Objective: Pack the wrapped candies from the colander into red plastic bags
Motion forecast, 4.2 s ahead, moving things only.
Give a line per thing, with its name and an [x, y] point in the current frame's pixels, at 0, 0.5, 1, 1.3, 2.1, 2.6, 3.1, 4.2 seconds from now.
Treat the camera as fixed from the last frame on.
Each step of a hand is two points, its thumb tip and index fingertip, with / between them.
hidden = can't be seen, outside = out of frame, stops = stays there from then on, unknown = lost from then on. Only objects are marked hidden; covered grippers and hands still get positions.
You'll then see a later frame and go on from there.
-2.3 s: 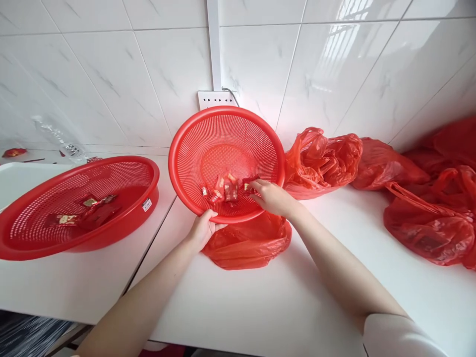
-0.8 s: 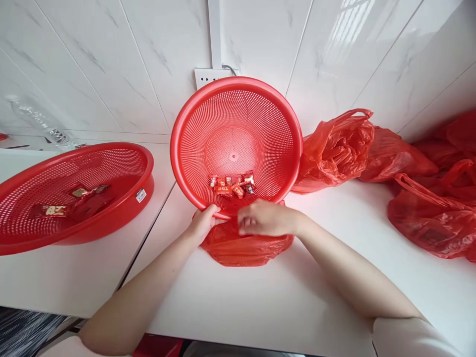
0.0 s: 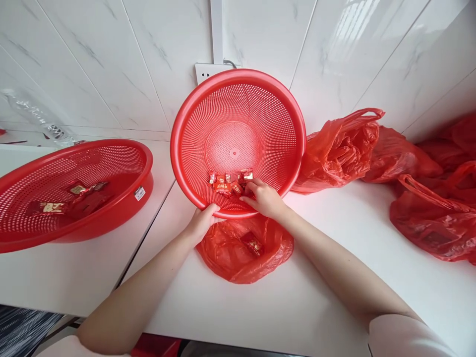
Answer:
dark wrapped candy: [248, 187] [242, 186] [230, 249] stops
orange-red wrapped candy: hidden hidden hidden hidden [239, 191] [240, 234] stops
orange-red wrapped candy: [222, 186] [222, 186] [222, 186] [222, 186] [222, 186] [222, 186] [235, 189] [232, 235]
right hand: [243, 198]/[246, 194] [245, 188]/[241, 185] [236, 196]/[235, 201] [237, 205]/[232, 191] [244, 193]/[243, 190] [235, 202]/[227, 195] [241, 190]/[240, 190] [239, 203]/[233, 195]

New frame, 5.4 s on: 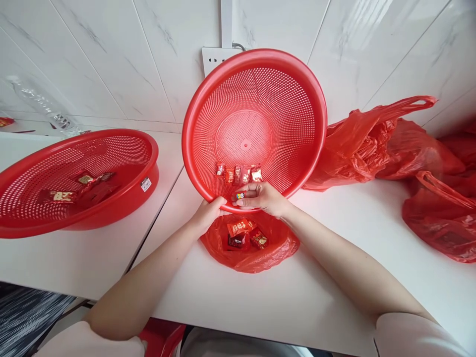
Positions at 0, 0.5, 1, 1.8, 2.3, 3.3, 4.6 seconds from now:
small dark and gold candy: [239, 197] [239, 201] [245, 217] [255, 246] stops
red wrapped candy: hidden hidden hidden hidden [240, 175] [245, 191] [246, 227]
right hand: [239, 204]/[235, 195] [238, 203]/[233, 199] [241, 189]/[240, 191] [238, 194]/[233, 173] [232, 198]/[226, 177] [244, 191]/[244, 199] [240, 194]/[233, 186]

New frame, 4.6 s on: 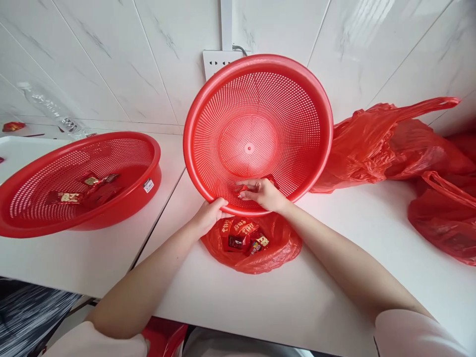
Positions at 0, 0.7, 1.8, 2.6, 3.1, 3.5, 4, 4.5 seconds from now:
red plastic colander: [257, 136] [259, 136] [254, 138] [253, 138] [254, 138] [253, 138] [243, 143] [232, 100]
red candy with a gold label: [271, 180] [270, 175] [261, 236] stops
red and white patterned snack packet: hidden [257, 189] [247, 197] [250, 200] [250, 176] [246, 187] [243, 223] [243, 223]
left hand: [231, 202]/[234, 198] [230, 202]/[227, 204] [229, 201]/[233, 198] [229, 201]/[231, 199] [229, 201]/[233, 198] [229, 201]/[234, 197] [222, 194]/[227, 193] [197, 179]/[210, 176]
right hand: [240, 195]/[234, 187] [258, 180]/[260, 181] [255, 211]/[245, 200] [249, 196]/[257, 203] [249, 187]/[246, 180] [243, 198]/[243, 195] [261, 213]/[258, 218] [276, 174]/[273, 168]

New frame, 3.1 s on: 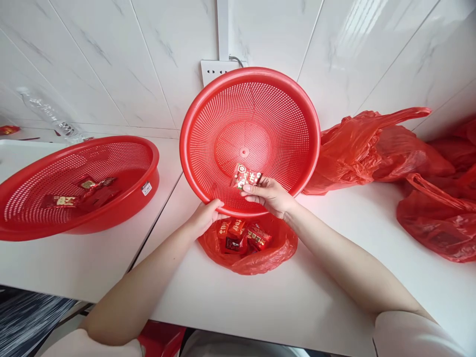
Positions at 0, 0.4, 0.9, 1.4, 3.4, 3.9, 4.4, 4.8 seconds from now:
red plastic colander: [249, 143] [248, 143] [239, 148] [227, 111] [74, 202] [57, 188] stops
red plastic bag: [248, 245] [248, 245] [248, 245] [248, 245] [248, 245] [248, 245] [247, 234] [288, 207]
red and white patterned snack packet: [246, 178] [242, 189] [239, 224] [239, 224] [239, 224] [239, 224] [245, 225] hidden
left hand: [226, 203]/[230, 200] [226, 203]/[231, 199] [219, 197]/[224, 195] [196, 182]/[208, 179] unknown
right hand: [245, 189]/[243, 183] [240, 200]/[239, 197] [256, 214]/[254, 219] [270, 176]/[267, 171] [145, 210]/[143, 198] [244, 197]/[236, 200] [300, 199]/[291, 201] [390, 86]/[369, 85]

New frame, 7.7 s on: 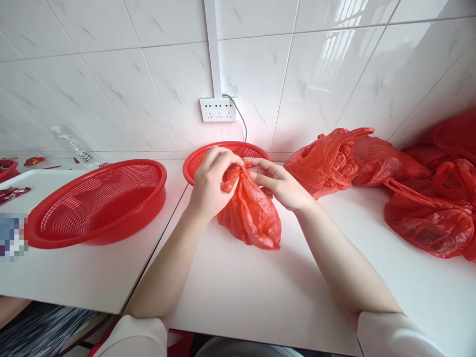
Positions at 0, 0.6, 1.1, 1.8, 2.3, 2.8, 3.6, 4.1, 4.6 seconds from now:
red plastic bag: [250, 210] [250, 222] [250, 201] [274, 221] [380, 224] [425, 223] stops
red bag stuffed with spare bags: [324, 163] [324, 163] [324, 163] [324, 163] [324, 163] [315, 164] [311, 169] [320, 172] [320, 172]
right hand: [252, 171]/[242, 162] [266, 179]/[265, 181] unknown

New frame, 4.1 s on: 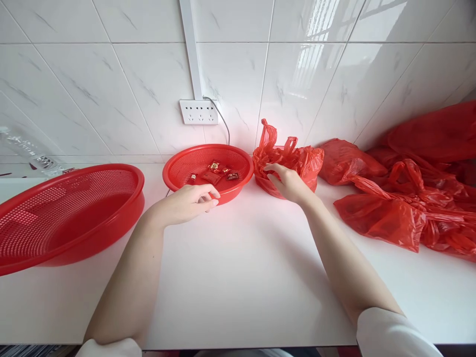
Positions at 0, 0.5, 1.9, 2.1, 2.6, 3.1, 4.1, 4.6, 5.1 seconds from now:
red plastic bag: [275, 157] [277, 163] [257, 181] [237, 209] [231, 271] [219, 254] [231, 252] [214, 247] [214, 245]
left hand: [218, 201]/[218, 202] [221, 202]/[222, 201] [238, 159]/[256, 164] [218, 213]/[217, 212] [189, 267]/[194, 276] [184, 238]/[191, 252] [219, 270]/[219, 244] [207, 223]/[208, 223] [184, 198]/[190, 203]
right hand: [272, 175]/[264, 169] [269, 181]/[273, 182] [284, 164]/[281, 167] [264, 219]/[259, 220] [242, 249]/[229, 259] [244, 245]/[243, 249] [240, 253]/[229, 244] [239, 238]/[239, 240] [228, 192]/[226, 194]

